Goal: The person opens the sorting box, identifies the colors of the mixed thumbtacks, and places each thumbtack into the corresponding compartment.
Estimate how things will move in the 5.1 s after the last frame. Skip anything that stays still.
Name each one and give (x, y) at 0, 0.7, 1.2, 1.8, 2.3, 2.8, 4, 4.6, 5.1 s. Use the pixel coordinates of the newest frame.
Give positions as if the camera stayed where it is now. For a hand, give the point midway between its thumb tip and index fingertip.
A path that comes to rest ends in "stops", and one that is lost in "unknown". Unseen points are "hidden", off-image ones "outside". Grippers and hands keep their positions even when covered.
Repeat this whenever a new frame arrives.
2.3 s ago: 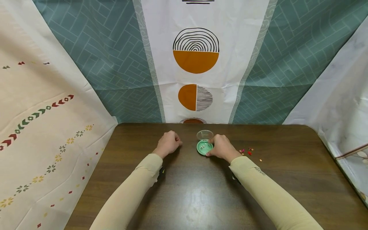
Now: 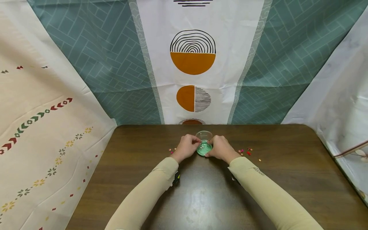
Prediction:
light pink thumbtack: (170, 150) (170, 150) (170, 150) hidden hidden (170, 148) (185, 140) (201, 146) (202, 149)
left hand: (199, 143) (176, 129) (165, 145) (170, 152) (169, 153) (168, 149) (183, 142) (200, 147) (202, 148)

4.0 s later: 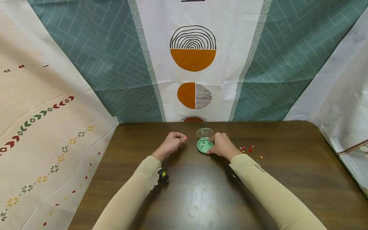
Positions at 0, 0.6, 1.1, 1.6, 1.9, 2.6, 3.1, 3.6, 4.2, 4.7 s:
light pink thumbtack: (186, 138) (202, 144) (203, 147) stops
magenta thumbtack: (173, 150) (173, 150) (173, 150) (173, 150) (173, 150) (173, 150) (173, 150) (173, 149) (186, 142) (196, 140)
left hand: (184, 140) (201, 145) (203, 146) (202, 145) (194, 137) (170, 145) (171, 150) (170, 151) (183, 142) (193, 140)

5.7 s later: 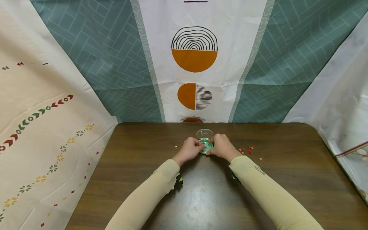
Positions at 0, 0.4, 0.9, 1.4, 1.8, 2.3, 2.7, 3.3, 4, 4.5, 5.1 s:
peach thumbtack: (176, 146) (176, 146) (176, 146) (176, 146) (176, 147) (175, 146) (185, 140) (197, 138) (206, 142) stops
left hand: (202, 148) (202, 148) (185, 134) (172, 142) (174, 147) (172, 146) (184, 139) (196, 139) (205, 143) (207, 144) (205, 140)

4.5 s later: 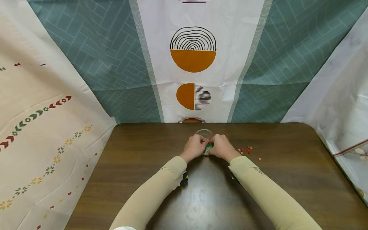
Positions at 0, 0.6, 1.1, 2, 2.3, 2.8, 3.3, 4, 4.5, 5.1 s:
left hand: (206, 144) (205, 140) (191, 139) (202, 148) stops
right hand: (204, 151) (204, 149) (205, 148) (205, 147) (205, 147) (205, 147) (220, 141) (238, 151) (241, 149) (242, 146)

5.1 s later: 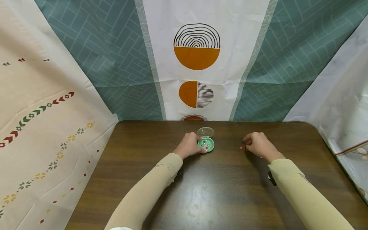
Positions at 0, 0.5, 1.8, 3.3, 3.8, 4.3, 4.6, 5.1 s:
small light-colored thumbtack: (244, 141) (240, 140) (215, 139) (204, 143) stops
right hand: (244, 144) (241, 142) (215, 137) (203, 144) (224, 134) (243, 146) stops

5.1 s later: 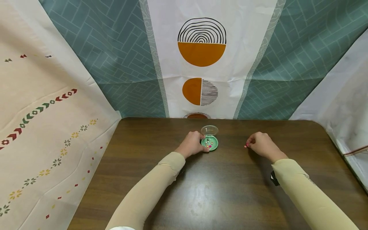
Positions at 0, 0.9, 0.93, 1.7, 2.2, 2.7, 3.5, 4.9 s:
bright pink thumbtack: (248, 144) (237, 133) (236, 133) (213, 138) (208, 144) stops
right hand: (247, 145) (235, 133) (234, 133) (212, 139) (206, 144) (207, 145) (207, 145) (245, 147)

